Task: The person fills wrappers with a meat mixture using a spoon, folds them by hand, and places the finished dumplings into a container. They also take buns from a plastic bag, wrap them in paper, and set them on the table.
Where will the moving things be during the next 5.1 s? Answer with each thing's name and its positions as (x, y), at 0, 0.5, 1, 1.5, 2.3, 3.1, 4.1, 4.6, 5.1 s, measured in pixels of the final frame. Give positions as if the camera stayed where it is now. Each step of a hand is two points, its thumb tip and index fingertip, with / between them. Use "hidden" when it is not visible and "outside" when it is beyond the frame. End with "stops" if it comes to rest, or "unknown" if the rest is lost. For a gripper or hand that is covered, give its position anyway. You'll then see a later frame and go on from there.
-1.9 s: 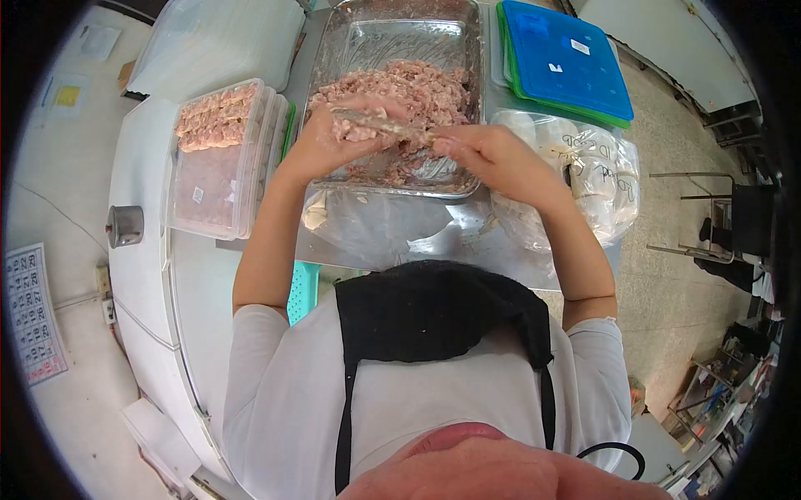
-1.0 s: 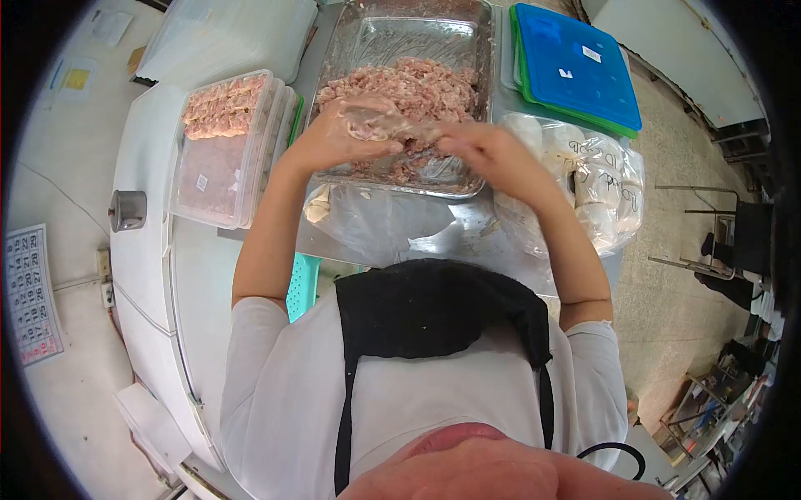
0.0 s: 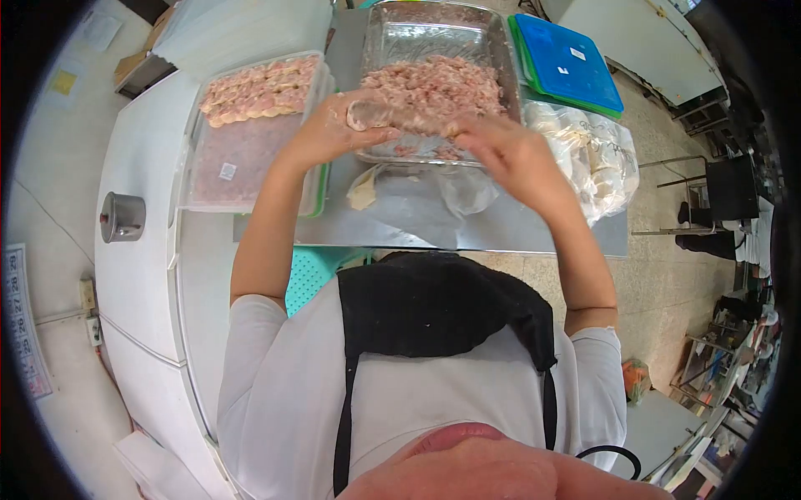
wooden-handled metal spoon: (419, 121) (446, 151) (416, 162) (414, 154) (479, 146) (479, 154) (448, 154) (458, 131) (438, 96)
meat-filled dumpling: (365, 116) (204, 130) (199, 123) (202, 119) stops
round dumpling wrapper: (362, 190) (362, 190) (362, 190) (362, 190) (365, 192) (405, 197) (384, 173) (385, 153) (408, 128)
left hand: (393, 132)/(386, 107) (211, 137)/(207, 115) (199, 123)/(193, 105) (202, 126)/(193, 115) (374, 186)/(375, 175) (421, 182)/(415, 181) (368, 155)/(375, 149) (398, 146)/(394, 136) (389, 94)/(424, 86)
right hand: (468, 137)/(465, 117) (461, 187)/(462, 176) (423, 204)/(429, 191) (419, 196)/(428, 181) (506, 155)/(508, 157) (511, 151)/(514, 152) (476, 147)/(484, 152) (483, 134)/(487, 146) (463, 116)/(452, 120)

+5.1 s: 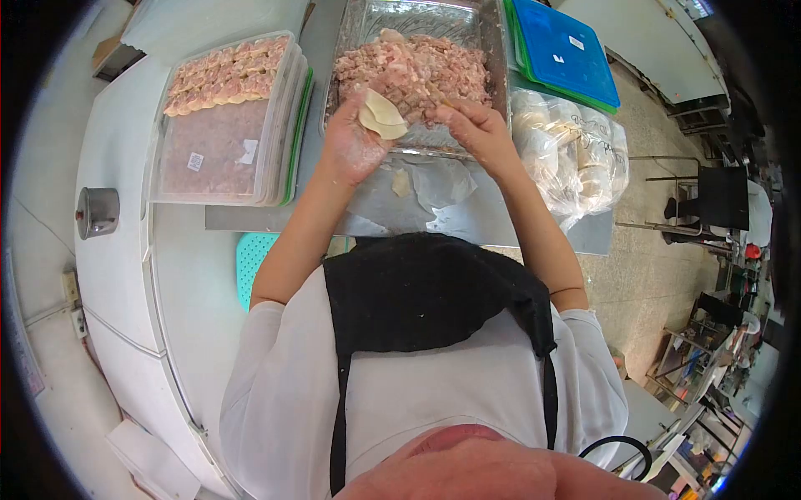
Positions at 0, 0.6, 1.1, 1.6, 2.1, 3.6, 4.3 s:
wooden-handled metal spoon: (413, 85) (430, 86) (482, 85) (471, 107) (496, 80) (492, 112) (385, 139)
round dumpling wrapper: (382, 115) (403, 126) (436, 115) (424, 95) (426, 82) (411, 101) (275, 137)
left hand: (356, 84)/(397, 74) (387, 114)/(406, 101) (429, 125)/(438, 101) (383, 65)/(416, 56) (440, 83)/(435, 54) (442, 120)/(430, 91) (303, 161)/(296, 124)
right hand: (439, 109)/(427, 112) (436, 117)/(442, 106) (495, 107)/(488, 106) (501, 123)/(496, 113) (526, 93)/(515, 93) (515, 122)/(510, 116) (412, 163)/(414, 127)

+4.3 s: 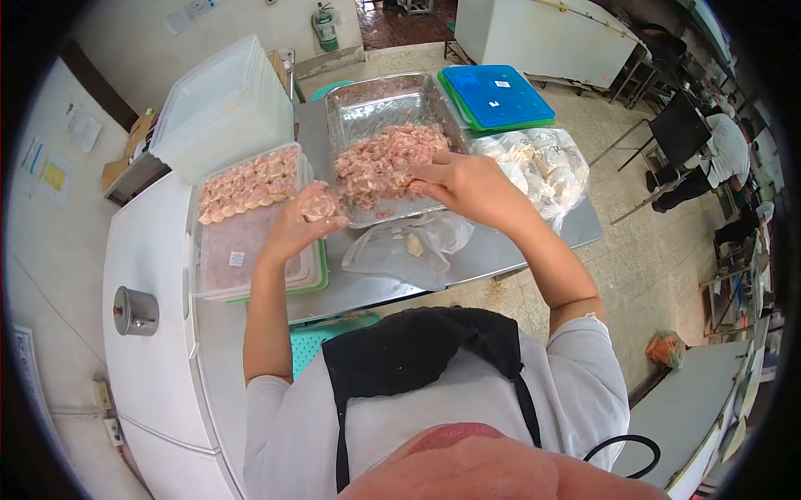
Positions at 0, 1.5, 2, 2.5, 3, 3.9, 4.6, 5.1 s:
wooden-handled metal spoon: (398, 179) (440, 225) (423, 204) (451, 159) (445, 177) (419, 195) (414, 206) (428, 157)
round dumpling wrapper: (318, 206) (289, 218) (289, 204) stops
round dumpling wrapper: (414, 245) (414, 245) (414, 245) (414, 245) (407, 244) (384, 239) (345, 200) (372, 175)
left hand: (344, 217)/(330, 197) (290, 215)/(281, 179) (273, 217)/(270, 180) (371, 226)/(372, 214) (406, 238)/(401, 235) (389, 236)/(388, 232) (334, 197)/(332, 182) (353, 165)/(361, 161)
right hand: (420, 186)/(413, 168) (455, 251)/(456, 244) (446, 222)/(445, 215) (470, 159)/(474, 162) (464, 174)/(465, 176) (436, 186)/(443, 186) (427, 195)/(436, 197) (437, 160)/(432, 175)

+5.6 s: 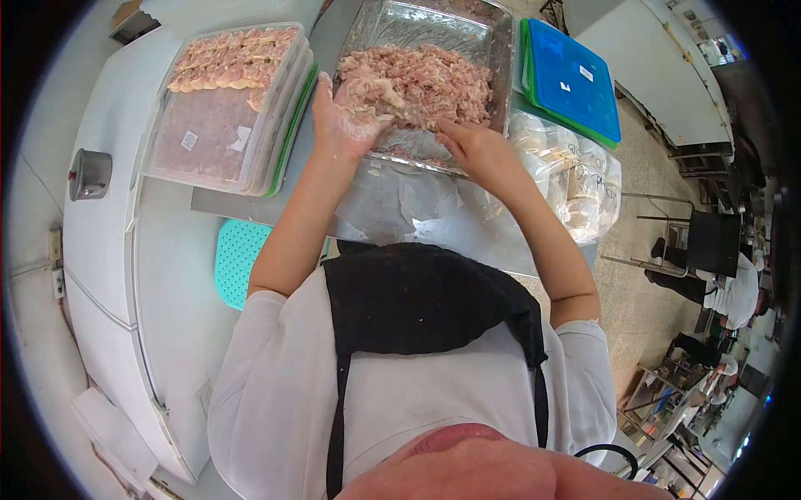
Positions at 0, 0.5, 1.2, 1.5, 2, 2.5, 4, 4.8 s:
wooden-handled metal spoon: (416, 117) (472, 99) (461, 107) (472, 116) (405, 102) (419, 132) (505, 131) (505, 131)
round dumpling wrapper: (367, 97) (405, 88) (398, 91) (413, 111) (315, 119) (211, 101) hidden hidden
clear plastic sheet: (388, 203) (388, 203) (388, 203) (388, 203) (388, 203) (388, 203) (474, 212) hidden
left hand: (326, 71)/(372, 68) (416, 95)/(411, 65) (424, 106)/(412, 86) (438, 133)/(435, 94) (345, 147)/(345, 99) (217, 110)/(211, 80) (478, 221)/(496, 208) (539, 215)/(542, 212)
right hand: (442, 137)/(441, 120) (503, 115)/(496, 108) (489, 117)/(485, 101) (517, 143)/(500, 128) (450, 143)/(450, 115) (425, 169)/(435, 147) (499, 217)/(500, 194) (545, 211)/(546, 210)

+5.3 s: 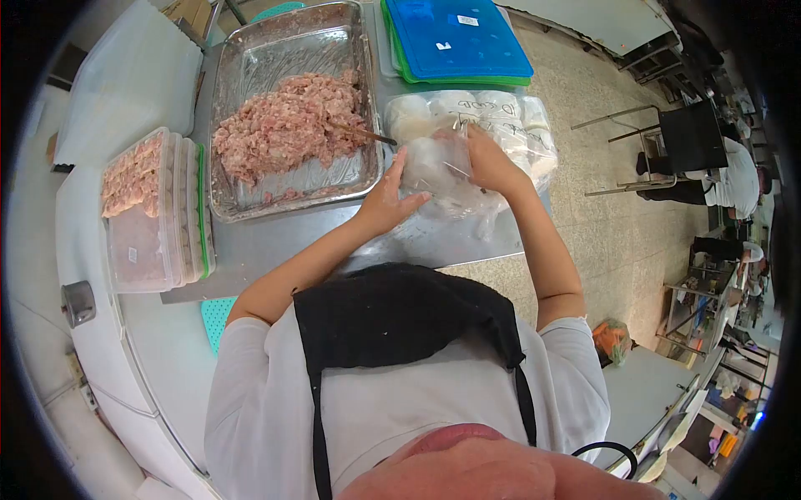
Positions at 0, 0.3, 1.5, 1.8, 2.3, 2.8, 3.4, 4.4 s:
round stack of dumpling wrappers: (432, 165) (435, 179) (280, 250) (267, 249) (276, 253) (290, 264) (283, 260) (290, 234)
translucent plastic wrap: (432, 165) (435, 179) (283, 246) (273, 245) (281, 248) (301, 250) (321, 241) (288, 260)
left hand: (426, 193)/(400, 141) (431, 205)/(418, 145) (271, 275)/(262, 230) (264, 279)/(242, 242) (269, 256)/(269, 218) (273, 254)/(273, 241) (280, 267)/(270, 235) (233, 267)/(236, 264)
right hand: (456, 157)/(444, 128) (437, 200)/(431, 153) (287, 266)/(284, 216) (268, 283)/(266, 240) (267, 265)/(273, 242) (294, 261)/(289, 237) (275, 267)/(273, 226) (294, 233)/(299, 210)

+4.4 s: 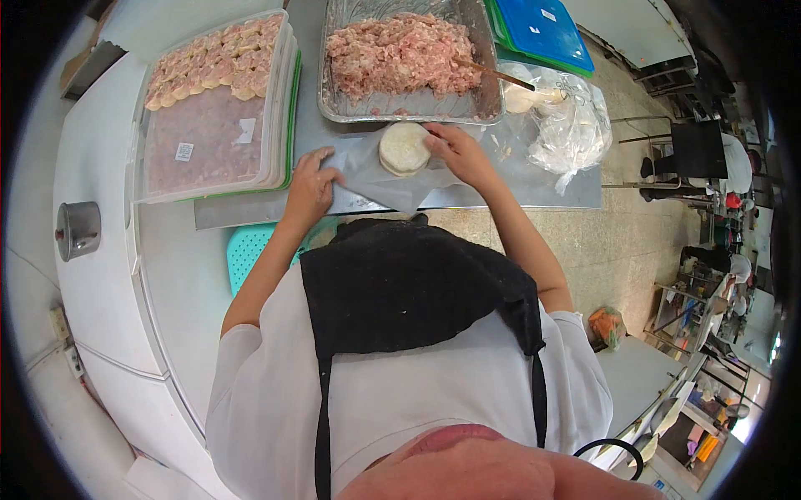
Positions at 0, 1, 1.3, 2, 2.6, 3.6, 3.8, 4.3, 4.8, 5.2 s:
round stack of dumpling wrappers: (404, 149) (403, 160) (414, 159) (423, 160) (419, 165) (403, 172) stops
translucent plastic wrap: (388, 179) (400, 148) stops
left hand: (332, 174)/(340, 169) (405, 193)/(399, 129) (408, 186)/(401, 129) (434, 186)/(414, 127) (432, 190)/(404, 127) (387, 199)/(387, 142) (386, 196)/(386, 142) (378, 203)/(373, 148) (383, 201)/(383, 143) (394, 196)/(395, 137)
right hand: (427, 142)/(427, 124) (417, 174)/(419, 150) (424, 186)/(421, 153) (441, 178)/(431, 131) (438, 168)/(419, 137) (407, 206)/(412, 144) (402, 207)/(410, 145) (401, 203)/(417, 145) (425, 192)/(426, 155) (407, 195)/(408, 165)

